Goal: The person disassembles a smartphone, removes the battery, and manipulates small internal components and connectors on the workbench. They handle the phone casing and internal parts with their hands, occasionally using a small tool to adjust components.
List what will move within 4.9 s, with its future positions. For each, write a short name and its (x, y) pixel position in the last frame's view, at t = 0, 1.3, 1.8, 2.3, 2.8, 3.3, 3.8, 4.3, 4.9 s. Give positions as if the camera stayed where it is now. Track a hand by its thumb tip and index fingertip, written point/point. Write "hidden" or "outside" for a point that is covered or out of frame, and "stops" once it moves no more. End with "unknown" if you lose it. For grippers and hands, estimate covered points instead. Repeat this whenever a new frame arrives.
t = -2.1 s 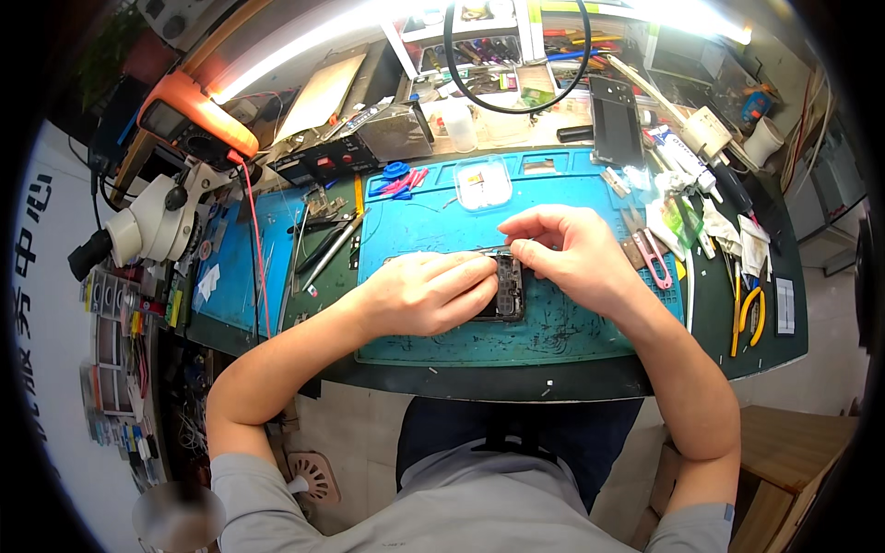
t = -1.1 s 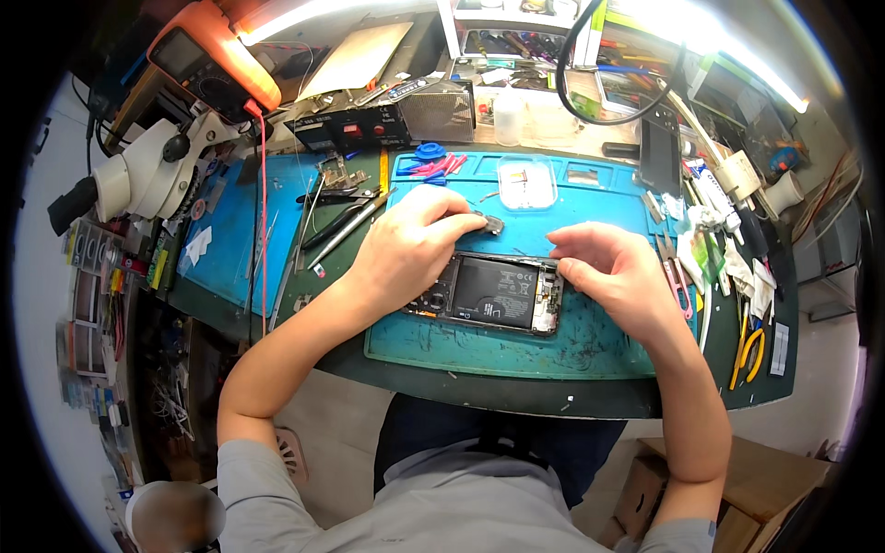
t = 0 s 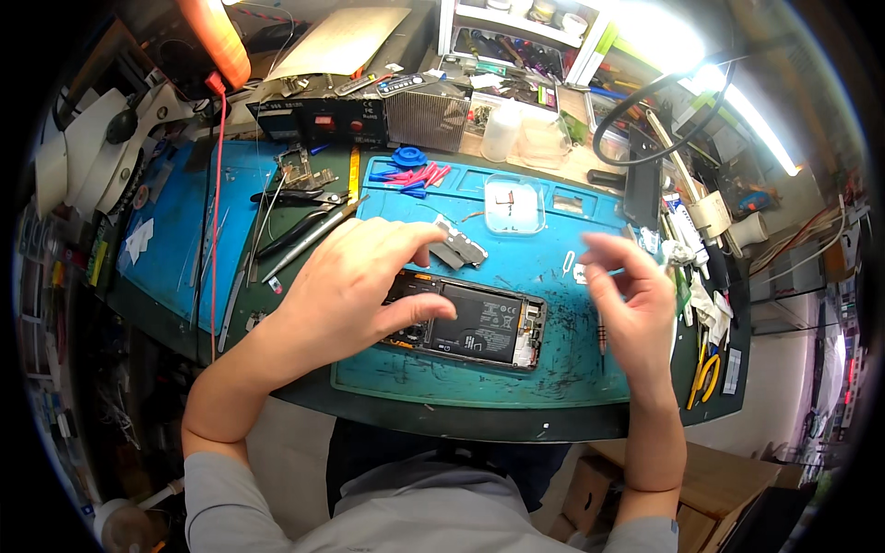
precision screwdriver: (602, 329) (542, 286) (540, 292) (532, 284) (513, 292) (524, 288) (533, 280) (591, 262) (529, 287)
left hand: (438, 320)/(443, 234) (453, 274)/(461, 237) (442, 239)/(442, 207) (540, 297)/(539, 274) (537, 297)/(532, 245) (543, 306)/(552, 245) (542, 304)/(542, 235) (515, 247)/(509, 234) (492, 259)/(501, 249)
right hand: (591, 267)/(585, 239) (556, 276)/(570, 228) (554, 283)/(549, 239) (534, 276)/(528, 227) (534, 266)/(522, 209) (533, 281)/(544, 202) (551, 258)/(546, 194) (612, 240)/(646, 181) (544, 264)/(552, 205)

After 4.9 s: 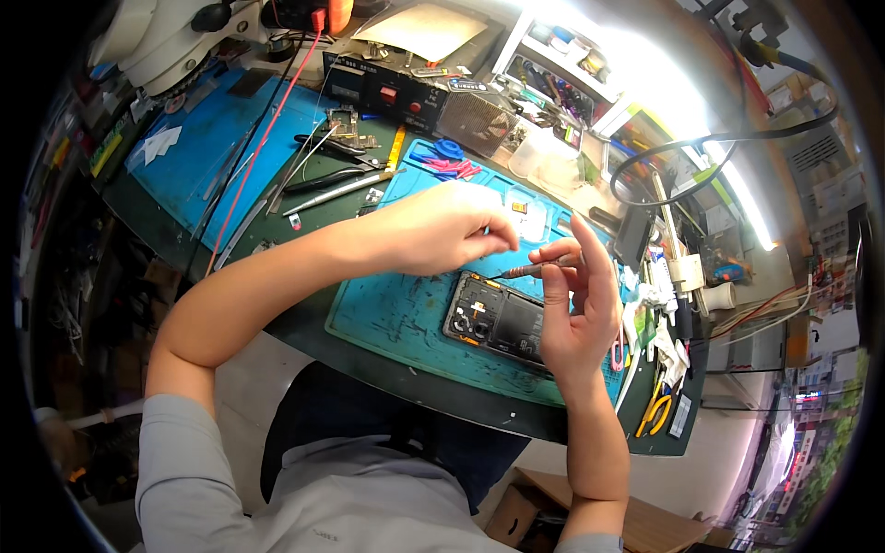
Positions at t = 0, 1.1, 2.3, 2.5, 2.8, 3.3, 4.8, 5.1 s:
precision screwdriver: (542, 268) (526, 265) (521, 253) (526, 246) (527, 247) (571, 240) (513, 245) (518, 237)
left hand: (498, 253)/(507, 248) (485, 282)/(495, 273) (511, 283)/(535, 228) (503, 276)/(534, 228) (509, 283)/(535, 232) (499, 255)/(495, 238) (489, 269)/(491, 247) (501, 271)/(521, 218)
right hand: (544, 265)/(566, 217) (521, 269)/(535, 219) (522, 254)/(534, 192) (524, 253)/(531, 190) (525, 252)/(535, 191) (581, 239)/(611, 191) (486, 257)/(499, 197) (513, 250)/(516, 182)

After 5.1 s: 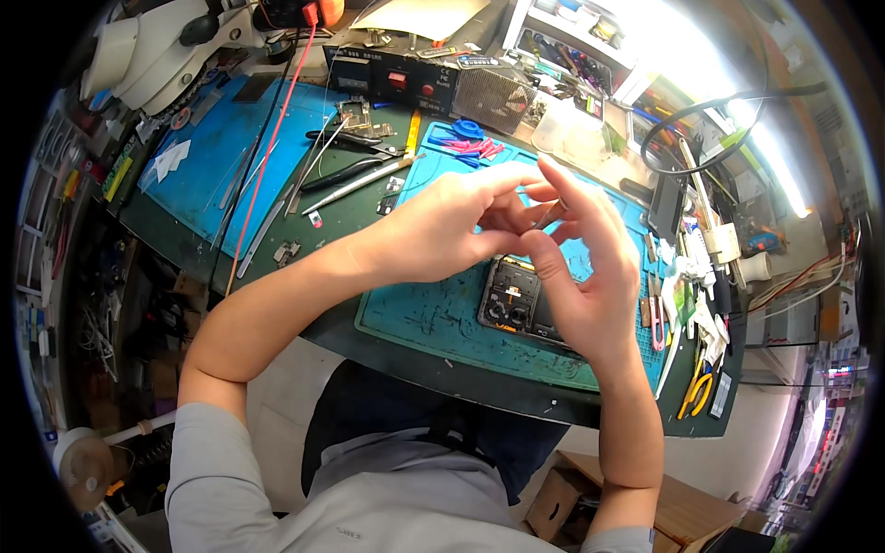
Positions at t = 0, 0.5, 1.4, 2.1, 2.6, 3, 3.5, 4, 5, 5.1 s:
precision screwdriver: (549, 217) (538, 230) (544, 225) (559, 224) (563, 249) (541, 249) (539, 236) (537, 229) (536, 229) (530, 243)
left hand: (534, 253)/(551, 196) (531, 267)/(552, 205) (519, 259)/(545, 214) (508, 266)/(511, 240) (553, 203)/(558, 194) (524, 215)/(533, 203) (508, 268)/(516, 248) (514, 264)/(529, 211) (524, 274)/(539, 219) (523, 277)/(535, 224)
right hand: (545, 230)/(542, 158) (548, 230)/(545, 157) (542, 230)/(542, 161) (562, 224)/(584, 159) (568, 240)/(586, 181) (544, 243)/(555, 184) (508, 255)/(519, 189) (536, 233)/(527, 169) (539, 236)/(534, 166) (542, 236)/(538, 168)

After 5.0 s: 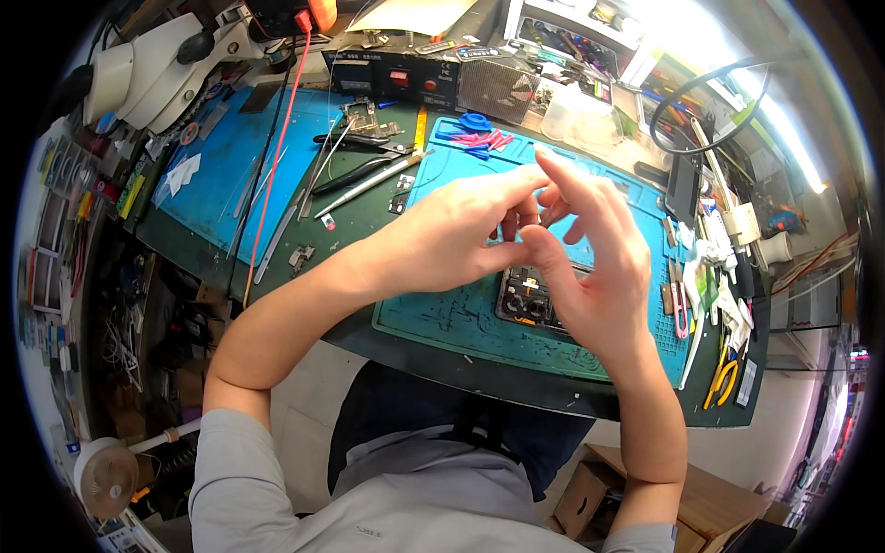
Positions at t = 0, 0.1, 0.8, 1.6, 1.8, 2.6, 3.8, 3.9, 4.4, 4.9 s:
precision screwdriver: (548, 217) (543, 232) (593, 231) (537, 270) (538, 270) (541, 259) (550, 263) (564, 255) (571, 274) (554, 276)
left hand: (540, 264)/(551, 208) (539, 268)/(549, 213) (560, 193)/(558, 181) (518, 296)/(528, 265) (520, 291)/(540, 253) (523, 290)/(540, 233) (521, 296)/(531, 249) (520, 286)/(523, 256) (568, 188)/(568, 177) (520, 247)/(533, 228)
right hand: (553, 225)/(540, 152) (556, 225)/(545, 154) (599, 221)/(620, 160) (527, 280)/(516, 222) (524, 283)/(519, 226) (540, 269)/(527, 197) (555, 260)/(553, 189) (572, 249)/(582, 178) (572, 265)/(571, 197) (550, 283)/(538, 219)

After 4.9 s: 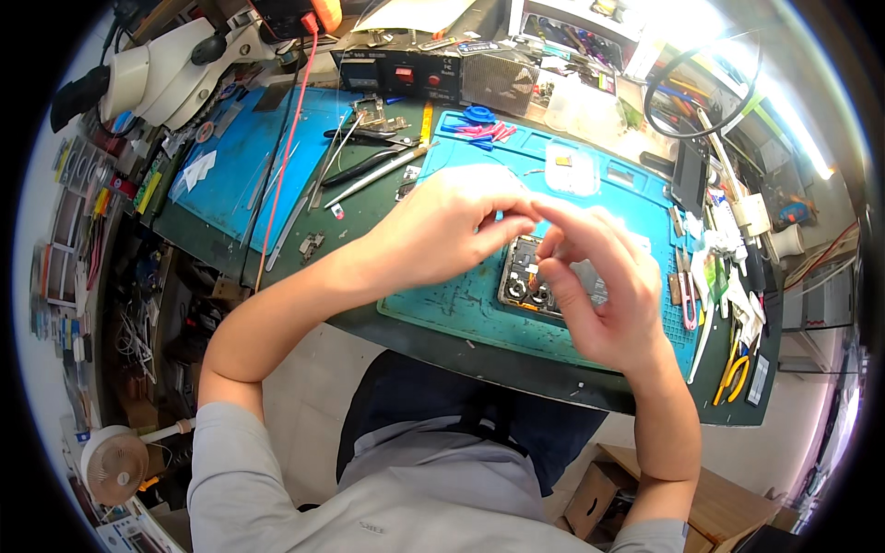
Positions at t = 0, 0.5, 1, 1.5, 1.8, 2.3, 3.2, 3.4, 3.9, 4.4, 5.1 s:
precision screwdriver: (552, 259) (549, 277) (548, 266) (552, 266) (552, 268) (550, 264) (595, 252) (565, 264) (544, 264) (530, 271) (525, 275)
left hand: (522, 233)/(534, 215) (533, 287)/(569, 218) (549, 302)/(573, 225) (542, 298)/(559, 238) (543, 302)/(558, 245) (540, 301)/(554, 245) (568, 185)/(561, 172) (569, 177)/(573, 160) (506, 266)/(516, 245) (512, 294)/(521, 270) (538, 302)/(544, 255)
right hand: (550, 267)/(532, 201) (541, 289)/(527, 234) (548, 277)/(528, 214) (555, 275)/(533, 206) (547, 279)/(535, 205) (553, 277)/(534, 209) (615, 235)/(637, 167) (560, 265)/(559, 201) (548, 267)/(541, 205) (526, 287)/(515, 241) (535, 268)/(505, 220)

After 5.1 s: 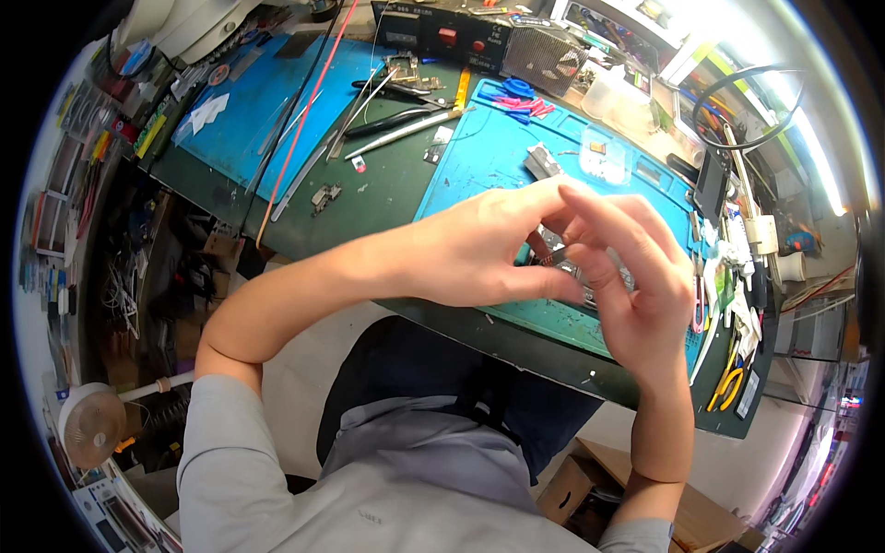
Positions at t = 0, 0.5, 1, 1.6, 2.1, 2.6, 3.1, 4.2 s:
precision screwdriver: (567, 252) (574, 244) (571, 240) (570, 241) (662, 222) (629, 268) (619, 269) (623, 256)
left hand: (566, 283)/(576, 237) (569, 279)/(573, 233) (571, 277)/(561, 229) (566, 282)/(560, 231) (573, 226)/(564, 209) (611, 157)/(616, 148) (586, 281)/(642, 228) (609, 294)/(608, 253)
right hand: (574, 247)/(556, 191) (572, 254)/(564, 185) (586, 240)/(577, 169) (579, 241)/(576, 171) (675, 223)/(712, 164) (621, 267)/(638, 209) (603, 278)/(615, 227) (613, 265)/(627, 195)

